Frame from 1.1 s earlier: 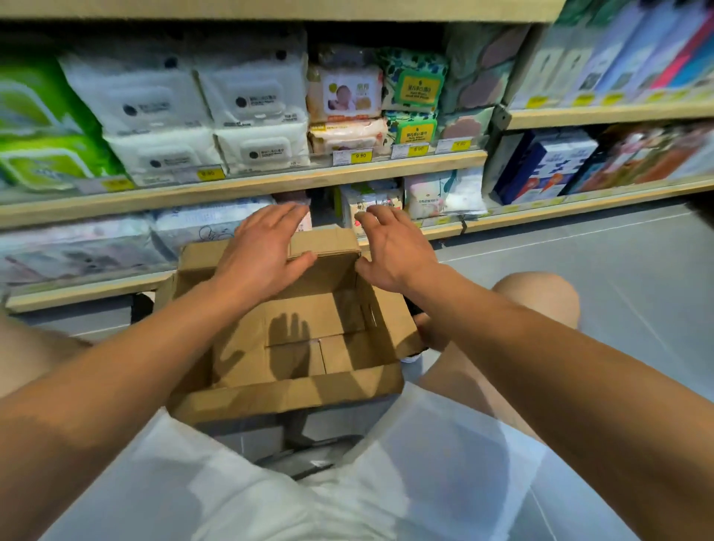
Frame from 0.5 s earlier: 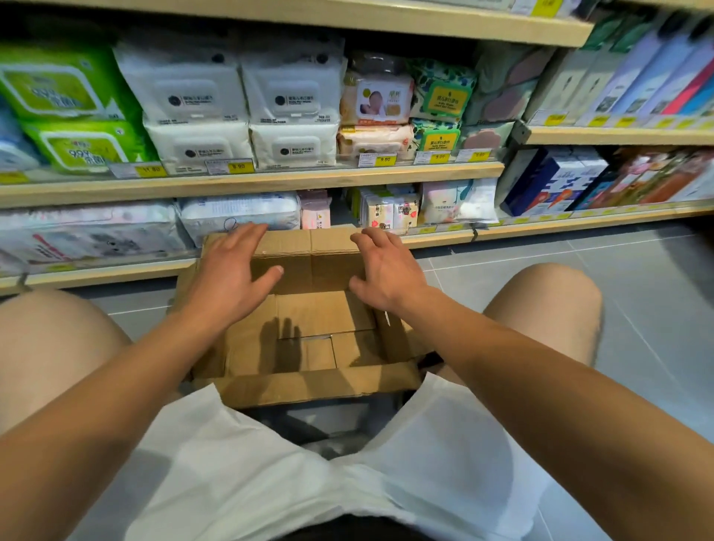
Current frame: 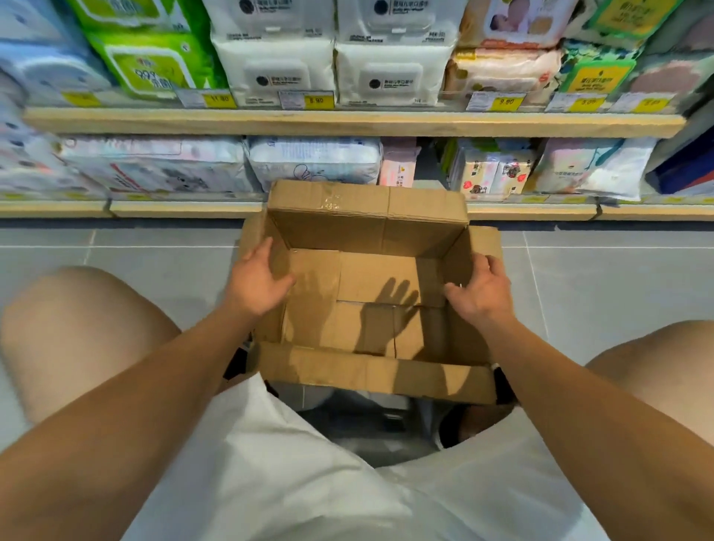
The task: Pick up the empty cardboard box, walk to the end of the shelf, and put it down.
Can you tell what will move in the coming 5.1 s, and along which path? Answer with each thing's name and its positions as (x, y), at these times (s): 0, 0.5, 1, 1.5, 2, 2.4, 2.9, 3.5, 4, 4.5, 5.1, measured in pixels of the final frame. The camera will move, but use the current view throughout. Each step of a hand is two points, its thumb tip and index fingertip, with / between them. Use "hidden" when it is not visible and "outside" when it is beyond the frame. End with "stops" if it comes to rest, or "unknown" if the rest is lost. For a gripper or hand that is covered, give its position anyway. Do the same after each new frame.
open brown cardboard box: (371, 292) (366, 281) (365, 200) outside hidden hidden hidden hidden hidden hidden hidden
left hand: (299, 270)/(269, 236) (289, 270)/(254, 237) (217, 204)/(199, 141) outside unknown
right hand: (446, 283)/(473, 251) (445, 280)/(473, 246) (497, 206)/(505, 142) outside unknown

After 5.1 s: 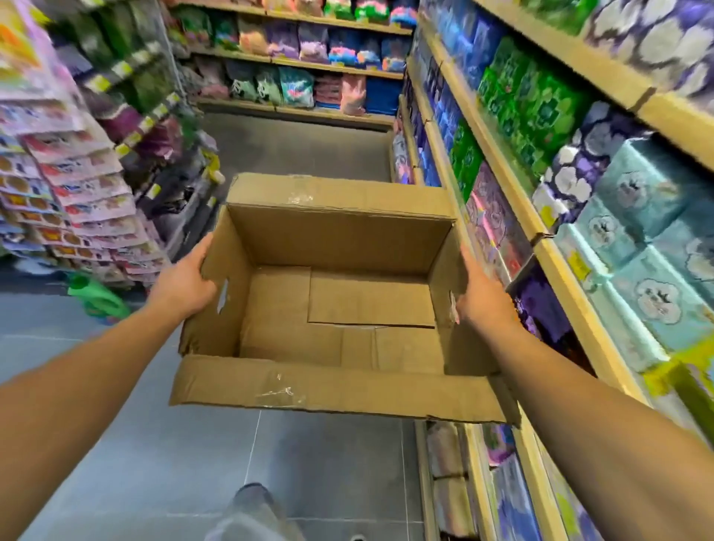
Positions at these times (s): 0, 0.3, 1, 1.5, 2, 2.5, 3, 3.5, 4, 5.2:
open brown cardboard box: (338, 299) (326, 226) (330, 135) (336, 89) (331, 59) (348, 46) (353, 39) (353, 32) (363, 38) (361, 111)
left hand: (216, 276)/(213, 228) (226, 209)/(223, 171) (265, 118)/(265, 93) (282, 79)/(281, 58) (288, 49)/(287, 30) (311, 38)/(312, 22) (320, 34)/(321, 22) (324, 26)/(325, 15) (336, 34)/(334, 25) (339, 110)/(337, 104)
right hand: (465, 296)/(468, 239) (422, 222)/(425, 179) (395, 139)/(399, 114) (394, 88)/(394, 64) (380, 60)/(383, 39) (391, 52)/(394, 32) (390, 41)/(392, 26) (385, 35)/(388, 21) (391, 40)/(393, 30) (380, 114)/(383, 108)

